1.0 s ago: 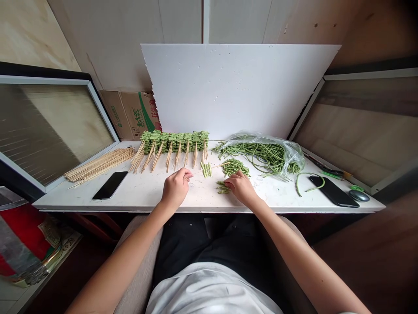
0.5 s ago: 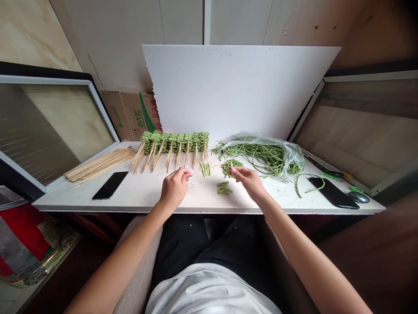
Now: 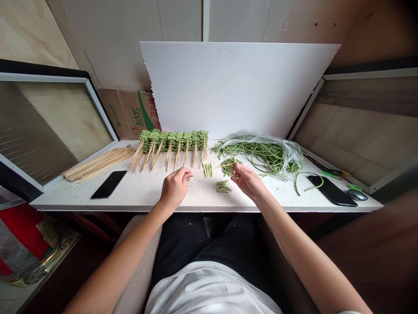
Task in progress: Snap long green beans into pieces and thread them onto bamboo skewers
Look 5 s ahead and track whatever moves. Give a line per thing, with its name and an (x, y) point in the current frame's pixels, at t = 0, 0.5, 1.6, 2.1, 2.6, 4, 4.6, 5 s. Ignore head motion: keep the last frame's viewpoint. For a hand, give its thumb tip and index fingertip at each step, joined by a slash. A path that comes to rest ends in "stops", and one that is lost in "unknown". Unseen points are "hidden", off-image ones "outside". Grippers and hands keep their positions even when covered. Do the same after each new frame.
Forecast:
bamboo skewer with green bean pieces: (206, 171) (206, 171) (206, 173) (212, 178) (206, 171) stops
short green bean piece: (234, 168) (234, 168) (233, 169) (220, 177) (213, 170) stops
left hand: (187, 174)/(191, 175) (187, 173)/(191, 176) (187, 175)/(192, 177) (193, 179)/(198, 182) (188, 176)/(192, 177) stops
right hand: (236, 164)/(233, 165) (236, 165)/(233, 165) (233, 166)/(233, 170) (221, 176)/(222, 181) (223, 180)/(219, 180) (237, 166)/(233, 167) stops

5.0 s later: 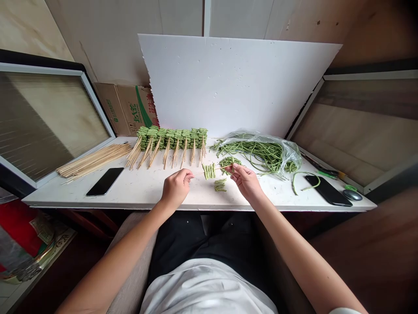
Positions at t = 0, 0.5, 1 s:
short green bean piece: (231, 168) (222, 171) (212, 166)
right hand: (234, 164)/(231, 166) (226, 170)/(225, 171) (223, 175)/(218, 171)

